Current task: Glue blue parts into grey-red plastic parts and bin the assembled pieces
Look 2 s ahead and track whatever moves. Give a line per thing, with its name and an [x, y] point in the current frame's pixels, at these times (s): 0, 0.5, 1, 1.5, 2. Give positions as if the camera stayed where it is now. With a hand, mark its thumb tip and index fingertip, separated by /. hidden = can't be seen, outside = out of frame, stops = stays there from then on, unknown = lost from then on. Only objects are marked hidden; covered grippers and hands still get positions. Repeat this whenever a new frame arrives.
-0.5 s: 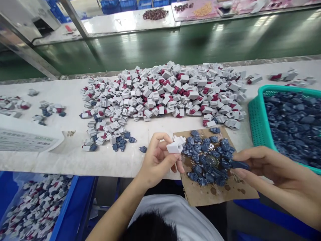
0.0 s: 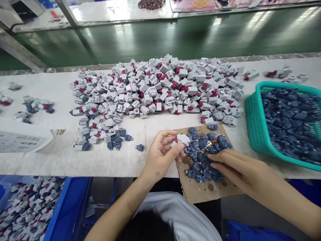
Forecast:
blue plastic part: [213, 158] [211, 158] [215, 161] [207, 148] [201, 146]
left hand: [190, 143]/[176, 136] [191, 144]/[181, 137] [191, 147]/[187, 137] [190, 149]/[182, 142] [189, 146]/[183, 144]
right hand: [216, 163]/[209, 162] [217, 162]/[210, 160] [214, 163]/[217, 166] [205, 152]/[208, 146] [200, 152]/[196, 143]

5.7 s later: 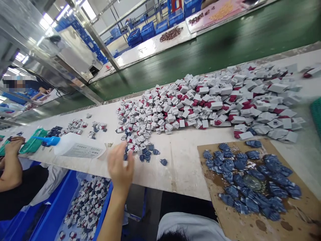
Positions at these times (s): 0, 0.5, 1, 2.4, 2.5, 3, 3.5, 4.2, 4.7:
grey-red plastic part: hidden hidden [159, 133] [201, 183] [202, 183] [194, 175] [194, 178] [199, 190] [200, 198]
blue plastic part: hidden hidden hidden [262, 185] [256, 182] [252, 182] [241, 185] [218, 193] [216, 199]
left hand: [131, 153]/[127, 142] [157, 132]/[160, 129] [157, 136]/[159, 131] [193, 169]/[189, 155] [208, 189]/[201, 167] [196, 176]/[198, 164] [201, 184]/[197, 166] [228, 218]/[196, 184] [229, 225]/[200, 192]

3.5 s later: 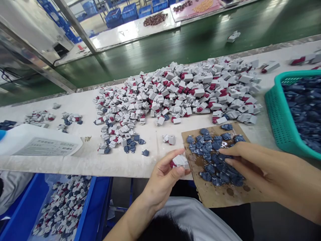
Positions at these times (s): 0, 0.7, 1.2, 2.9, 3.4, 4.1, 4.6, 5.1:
grey-red plastic part: [180, 162] [185, 171] [186, 179] hidden hidden hidden hidden hidden
blue plastic part: [217, 163] [201, 171] [199, 177] hidden hidden hidden hidden hidden
grey-red plastic part: [234, 37] [234, 37] [234, 37] [234, 37] [172, 36] [185, 16] [161, 141] [194, 161]
blue plastic part: hidden hidden hidden hidden hidden [231, 157] [222, 156] [228, 157]
left hand: [186, 166]/[182, 150] [211, 192]/[182, 166] [211, 198]/[185, 174] unknown

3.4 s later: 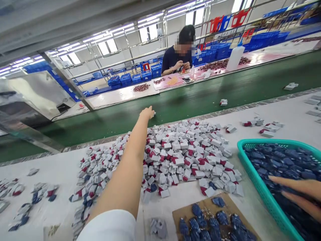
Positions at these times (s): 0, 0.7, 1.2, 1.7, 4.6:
grey-red plastic part: [153, 112] [152, 124] outside outside hidden
left hand: [157, 112]/[154, 109] [150, 117]/[147, 115] outside/[144, 236] outside unknown

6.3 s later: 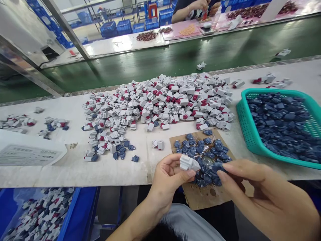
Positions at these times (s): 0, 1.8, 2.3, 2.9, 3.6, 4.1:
grey-red plastic part: [201, 66] [201, 66] [201, 66] [159, 71] [143, 68] [185, 160]
blue plastic part: hidden hidden hidden [215, 160] [206, 156] [215, 159]
right hand: [221, 169]/[220, 168] [260, 133]/[254, 131] unknown

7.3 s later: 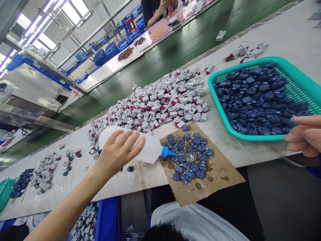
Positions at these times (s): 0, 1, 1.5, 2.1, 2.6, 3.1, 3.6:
grey-red plastic part: [135, 87] [135, 87] [135, 87] [104, 91] [123, 123] [176, 170] [181, 161]
blue plastic part: hidden hidden hidden [206, 143] [194, 158] [186, 157] [184, 157]
white glue bottle with blue nozzle: [131, 145] [30, 191] hidden hidden [63, 179] stops
left hand: [135, 137]/[143, 140] [68, 184]/[18, 198] unknown

